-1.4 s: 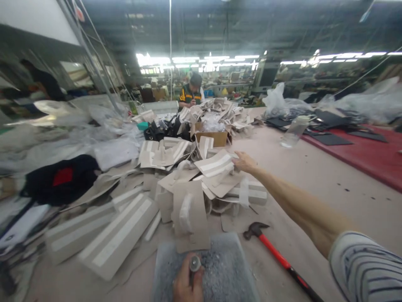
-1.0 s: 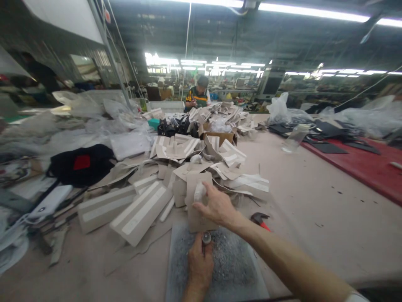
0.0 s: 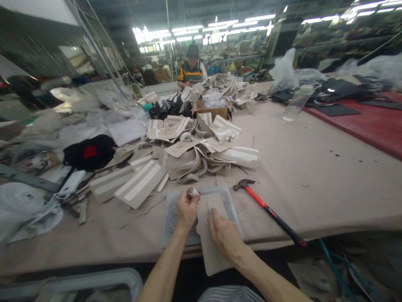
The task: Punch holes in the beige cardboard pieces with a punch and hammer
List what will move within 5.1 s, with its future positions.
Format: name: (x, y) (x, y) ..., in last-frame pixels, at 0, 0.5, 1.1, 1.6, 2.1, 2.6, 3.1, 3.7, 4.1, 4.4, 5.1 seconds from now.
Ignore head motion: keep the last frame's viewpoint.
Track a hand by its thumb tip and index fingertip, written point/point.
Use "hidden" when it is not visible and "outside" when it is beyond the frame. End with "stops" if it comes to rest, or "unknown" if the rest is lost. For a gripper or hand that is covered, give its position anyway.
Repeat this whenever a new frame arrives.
red and black claw hammer: (264, 206) (264, 206) (260, 201) (252, 187) (291, 144) (249, 197) (258, 207) (258, 207) (254, 204) (254, 203) (248, 195)
metal hole punch: (192, 193) (207, 194) (210, 193) (213, 195) (213, 195) (213, 196) (196, 184) (209, 191) (208, 191) (211, 192) (214, 194)
beige cardboard piece with wrapped handle: (215, 232) (219, 229) (220, 229) (220, 229) (220, 229) (220, 229) (214, 230) (221, 226) stops
left hand: (199, 194)/(197, 191) (214, 195)/(213, 193) (215, 197)/(215, 196) (215, 200)/(217, 198) (215, 201)/(218, 200) (216, 201)/(218, 199) (203, 185)/(201, 185) (214, 193)/(212, 190) (214, 193)/(212, 192) (214, 196)/(215, 195) (215, 199)/(217, 199)
right hand: (210, 220)/(210, 210) (214, 219)/(213, 221) (257, 204)/(260, 200) (249, 196)/(252, 203) (260, 173)/(260, 178) (250, 200)/(251, 202) (219, 219)/(215, 218) (213, 215)/(216, 210) (255, 210)/(256, 210) (247, 202)/(250, 205) unknown

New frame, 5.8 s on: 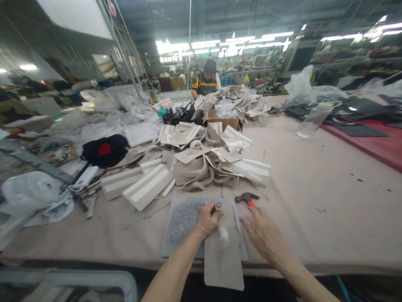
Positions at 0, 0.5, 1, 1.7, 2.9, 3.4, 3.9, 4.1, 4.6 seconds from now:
red and black claw hammer: (251, 205) (264, 223) (264, 223) (264, 223) (260, 227) (278, 172) (253, 206) (247, 214) (262, 222)
metal hole punch: (218, 206) (193, 208) (197, 210) (190, 209) (215, 200) (218, 202) stops
beige cardboard piece with wrapped handle: (223, 247) (220, 217) hidden hidden hidden hidden hidden hidden hidden
beige cardboard piece with wrapped handle: hidden hidden (231, 181) (222, 236) (225, 238) (225, 238) (225, 238) (225, 238) (225, 243)
left hand: (221, 214)/(223, 210) (200, 207)/(200, 207) (201, 212)/(201, 210) (197, 210)/(196, 208) (218, 205)/(219, 203) (219, 208)/(221, 207) stops
right hand: (241, 220)/(245, 213) (228, 204)/(221, 206) (220, 175)/(222, 169) (232, 231)/(228, 236) (253, 225)/(256, 227) (265, 194)/(265, 201) unknown

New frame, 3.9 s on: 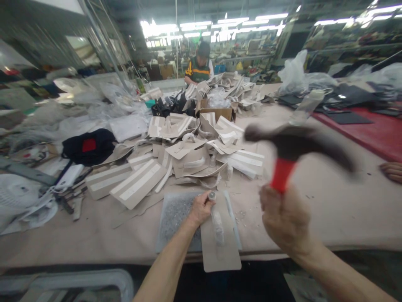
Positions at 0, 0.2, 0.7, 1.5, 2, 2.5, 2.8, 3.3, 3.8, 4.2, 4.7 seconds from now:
red and black claw hammer: (247, 197) (241, 205) (256, 212) (256, 212) (256, 212) (256, 212) (255, 212) (253, 192) (260, 191) (251, 203) (260, 211)
metal hole punch: (212, 196) (212, 197) (211, 196) (181, 186) (208, 194) (207, 197) (208, 196) (212, 197) (212, 199) (212, 200) (193, 193)
left hand: (213, 202)/(215, 199) (213, 202)/(216, 198) (215, 201)/(215, 199) (191, 188)/(189, 187) (213, 198)/(211, 195) (212, 199)/(211, 196) (212, 200)/(212, 198) (214, 204)/(216, 202) (214, 205)/(216, 203) (215, 205)/(216, 202) (200, 194)/(198, 193)

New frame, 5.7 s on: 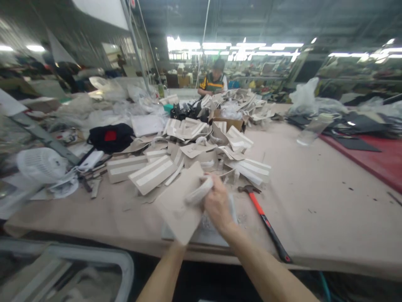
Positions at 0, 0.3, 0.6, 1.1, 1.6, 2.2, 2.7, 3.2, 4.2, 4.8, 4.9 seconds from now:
red and black claw hammer: (263, 216) (263, 216) (263, 216) (263, 216) (263, 216) (259, 210) (264, 183) (252, 203) (270, 204) (270, 204) (265, 207)
metal hole punch: hidden hidden (200, 201) (190, 196) (214, 191) (216, 194) (219, 196) (219, 198) (207, 181) (218, 193) (218, 193)
beige cardboard piece with wrapped handle: hidden hidden (216, 178) (224, 229) (225, 229) (224, 230) (224, 230) (224, 230) (230, 227) (228, 231) (228, 231)
right hand: (217, 184)/(211, 177) (170, 209)/(163, 196) (222, 178)/(220, 179) (232, 221)/(235, 218) (240, 218)/(245, 211) (260, 218)/(261, 217) (261, 193)/(262, 203) (254, 216)/(258, 222) (225, 213)/(229, 205) (244, 214)/(248, 209) (256, 220)/(260, 218)

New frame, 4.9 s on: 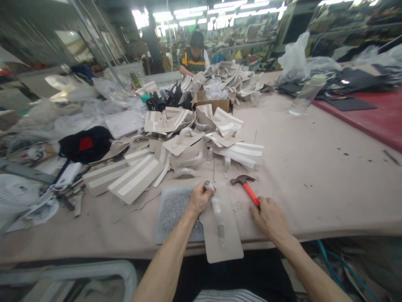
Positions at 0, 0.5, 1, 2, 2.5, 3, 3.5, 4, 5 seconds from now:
red and black claw hammer: (255, 200) (251, 215) (311, 160) (260, 204) (260, 204) (260, 204) (260, 204) (260, 204) (254, 208)
metal hole punch: (209, 186) (211, 187) (214, 190) (193, 185) (191, 190) (190, 196) (184, 196) (199, 187) (207, 183)
beige cardboard piece with wrapped handle: hidden hidden hidden hidden hidden (224, 169) (211, 213) (215, 219) (214, 220)
left hand: (213, 190)/(213, 188) (215, 193)/(215, 190) (215, 195)/(217, 193) (200, 186)/(199, 187) unknown
right hand: (252, 205)/(256, 202) (244, 210)/(246, 216) (263, 194)/(265, 202) (226, 216)/(218, 213) unknown

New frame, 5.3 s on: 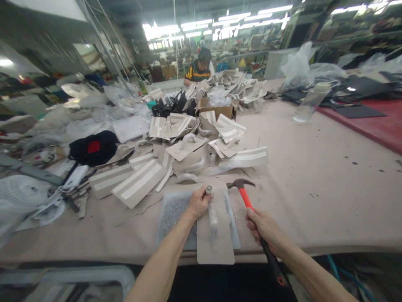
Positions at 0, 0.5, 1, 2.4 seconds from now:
red and black claw hammer: (250, 210) (233, 201) (247, 207) (247, 207)

